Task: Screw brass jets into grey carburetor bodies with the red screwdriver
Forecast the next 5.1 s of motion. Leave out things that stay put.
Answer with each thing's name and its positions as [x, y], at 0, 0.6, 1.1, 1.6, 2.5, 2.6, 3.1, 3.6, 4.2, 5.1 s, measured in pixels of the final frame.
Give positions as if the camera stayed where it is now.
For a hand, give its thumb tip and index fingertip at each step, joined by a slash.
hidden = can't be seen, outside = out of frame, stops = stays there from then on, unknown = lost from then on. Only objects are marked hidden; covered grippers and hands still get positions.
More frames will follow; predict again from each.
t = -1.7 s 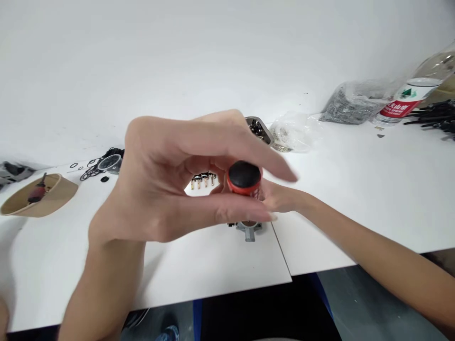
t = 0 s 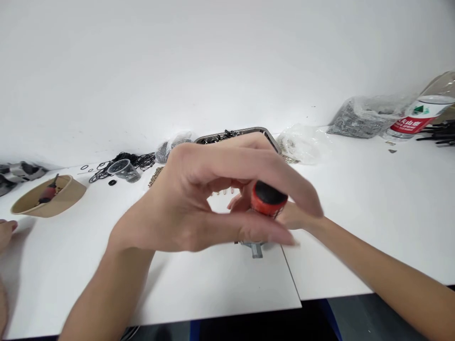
red screwdriver with black cap: [267, 202] [264, 196] [266, 202] [274, 208] [271, 206] [276, 206] [270, 200] [267, 196] [276, 209] [264, 199]
grey carburetor body: [255, 246] [252, 235] [252, 237] [253, 236] [253, 238] [253, 236] [253, 236] [253, 235] [253, 237] [252, 233]
right hand: [250, 230]/[234, 213] [252, 229]/[233, 211] [249, 232]/[235, 215] [250, 228]/[235, 216] [249, 230]/[235, 220] [250, 230]/[239, 225] [250, 230]/[242, 222] [252, 231]/[240, 221] [250, 230]/[236, 217] [250, 230]/[233, 216]

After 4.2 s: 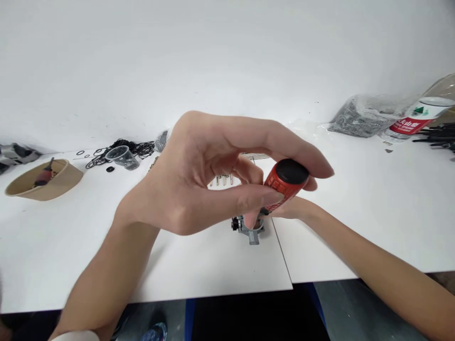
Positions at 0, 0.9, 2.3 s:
red screwdriver with black cap: [282, 187] [269, 181] [286, 179]

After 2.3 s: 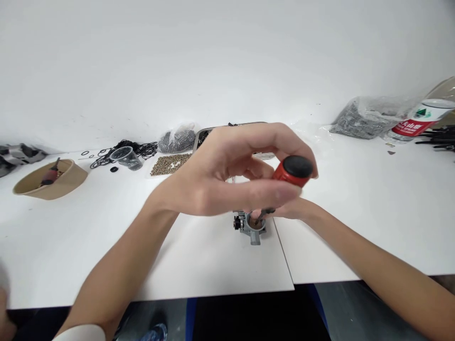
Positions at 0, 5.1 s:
grey carburetor body: [252, 224] [445, 164]
right hand: [250, 216]/[244, 210] [249, 144]/[242, 138]

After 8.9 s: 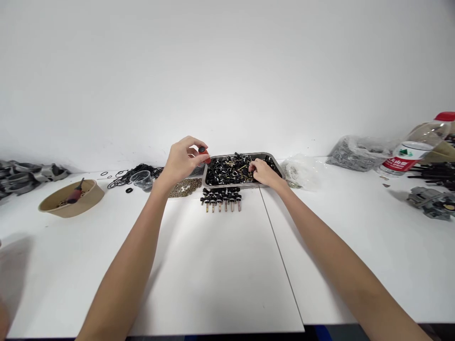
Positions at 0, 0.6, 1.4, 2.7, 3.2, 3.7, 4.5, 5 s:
red screwdriver with black cap: [205, 155] [202, 169] hidden [198, 184] stops
left hand: [212, 156]/[207, 150] [206, 170]/[207, 170] [218, 181]/[220, 174] [251, 231]/[259, 240] [271, 276]/[274, 247] stops

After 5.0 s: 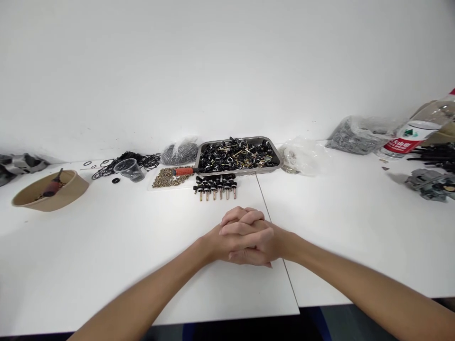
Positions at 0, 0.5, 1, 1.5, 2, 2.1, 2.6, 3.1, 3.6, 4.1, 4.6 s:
left hand: [268, 262]/[270, 238] [267, 261]/[271, 236] [268, 263]/[273, 237] [269, 263]/[273, 236] [262, 252]/[268, 240] [256, 243]/[270, 238] [253, 235]/[278, 222] [249, 230]/[268, 214] [250, 228]/[269, 211] [249, 227]/[268, 207] [248, 227]/[266, 209]
right hand: [230, 259]/[223, 237] [229, 259]/[223, 238] [229, 254]/[221, 236] [231, 250]/[220, 236] [231, 257]/[215, 241] [232, 249]/[215, 241] [231, 247]/[211, 239] [235, 234]/[216, 229] [236, 229]/[223, 228] [243, 218]/[223, 224] [238, 218]/[222, 223]

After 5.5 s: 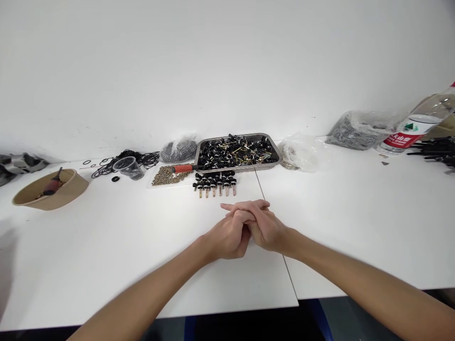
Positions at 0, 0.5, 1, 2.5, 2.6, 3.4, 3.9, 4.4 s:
left hand: [248, 227]/[262, 222] [247, 228]/[254, 232] [240, 224]/[253, 229] [248, 215]/[245, 182] [246, 213]/[243, 180] [240, 205]/[248, 202] [234, 199]/[248, 192] [241, 196]/[248, 199]
right hand: [246, 215]/[231, 211] [239, 225]/[225, 206] [243, 221]/[226, 201] unknown

